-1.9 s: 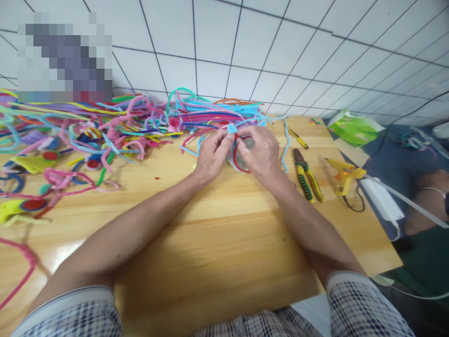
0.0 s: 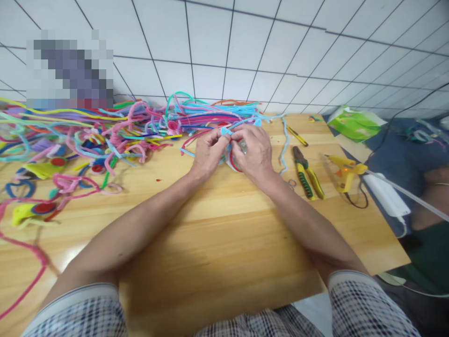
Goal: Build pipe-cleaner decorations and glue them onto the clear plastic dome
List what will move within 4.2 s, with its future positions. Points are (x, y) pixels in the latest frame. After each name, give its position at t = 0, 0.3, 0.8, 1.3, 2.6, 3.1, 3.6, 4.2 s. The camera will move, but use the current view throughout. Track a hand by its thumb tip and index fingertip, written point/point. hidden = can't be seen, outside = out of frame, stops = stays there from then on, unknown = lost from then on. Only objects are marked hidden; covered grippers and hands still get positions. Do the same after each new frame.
clear plastic dome with blue ears and red trim: (236, 157) (237, 157) (243, 151) (246, 149) (244, 149) (244, 163) stops
left hand: (233, 130)/(224, 146) (230, 127)/(225, 144) (220, 124)/(218, 137) (211, 107)/(199, 134) (247, 164)/(232, 148) (246, 175)/(235, 155) (245, 173)/(233, 154) (235, 150)/(223, 144)
right hand: (233, 142)/(229, 141) (234, 140)/(230, 139) (292, 110)/(280, 124) (328, 223)/(311, 215) (254, 149)/(253, 139) (246, 174)/(254, 155) (243, 176)/(253, 150) (240, 177)/(251, 151)

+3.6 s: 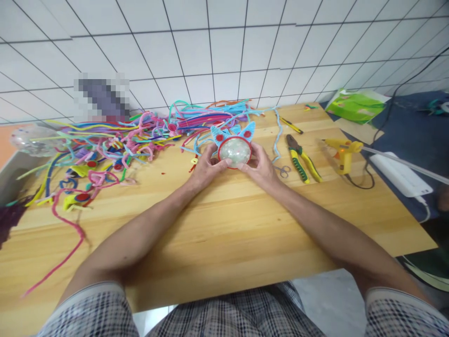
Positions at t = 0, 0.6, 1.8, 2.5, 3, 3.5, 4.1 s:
left hand: (234, 160)/(225, 146) (220, 139)/(214, 138) (224, 131)/(216, 144) (218, 127)/(216, 144) (224, 131)/(217, 145) unknown
right hand: (234, 164)/(245, 142) (232, 166)/(242, 142) (232, 167)/(242, 143) (232, 166)/(243, 143) (232, 166)/(242, 143) (232, 166)/(243, 143) (241, 165)/(246, 167)

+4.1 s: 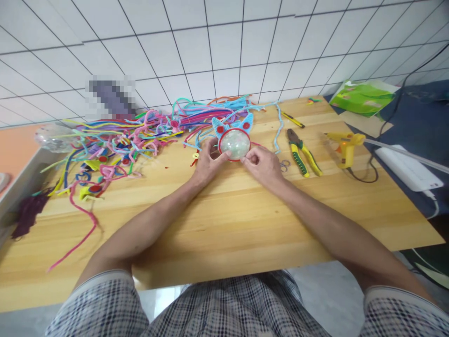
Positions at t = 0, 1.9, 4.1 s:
clear plastic dome with blue ears and red trim: (234, 143) (234, 134) (234, 133)
right hand: (241, 160)/(246, 161) (292, 177)/(288, 179) (294, 172)/(291, 178)

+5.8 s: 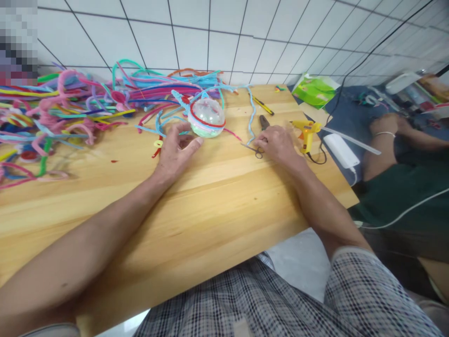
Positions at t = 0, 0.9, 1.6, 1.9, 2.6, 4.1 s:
right hand: (256, 141)/(259, 145) (264, 125)/(276, 131) (271, 118)/(274, 128) (265, 122)/(268, 126) (261, 126)/(267, 130) (245, 113)/(245, 115)

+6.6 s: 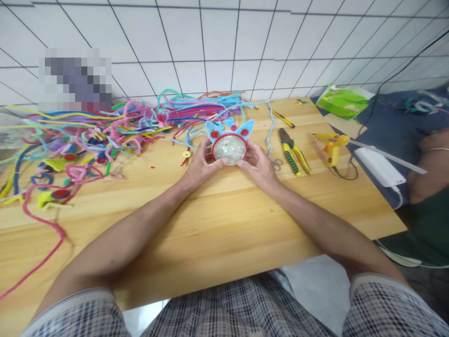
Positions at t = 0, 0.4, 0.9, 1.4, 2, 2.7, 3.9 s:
clear plastic dome with blue ears and red trim: (229, 148) (229, 150) (228, 150) (226, 150) (225, 149) (225, 149) (240, 161)
left hand: (229, 161)/(219, 141) (221, 150)/(217, 139) (217, 145)/(215, 139) (227, 156)/(215, 138) (226, 154)/(215, 136) (227, 155)/(215, 138) (243, 178)/(232, 148)
right hand: (236, 162)/(240, 140) (234, 163)/(239, 141) (233, 163)/(238, 143) (235, 161)/(238, 144) (290, 119)/(267, 135) (260, 144)/(247, 141) (251, 158)/(248, 154)

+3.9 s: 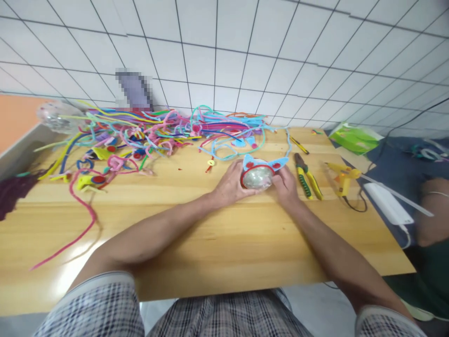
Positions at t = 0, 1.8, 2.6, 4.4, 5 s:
clear plastic dome with blue ears and red trim: (257, 177) (246, 162) (256, 151) (238, 139) (250, 174)
yellow and green handled pliers: (304, 175) (304, 175) (304, 175) (242, 173) (254, 191)
left hand: (260, 193)/(254, 165) (246, 167)/(239, 156) (283, 274)/(278, 248) (242, 152)/(225, 138) (252, 192)/(239, 167)
right hand: (272, 176)/(267, 172) (254, 181)/(258, 165) (252, 184)/(229, 195) (244, 170)/(247, 166) (262, 184)/(258, 174)

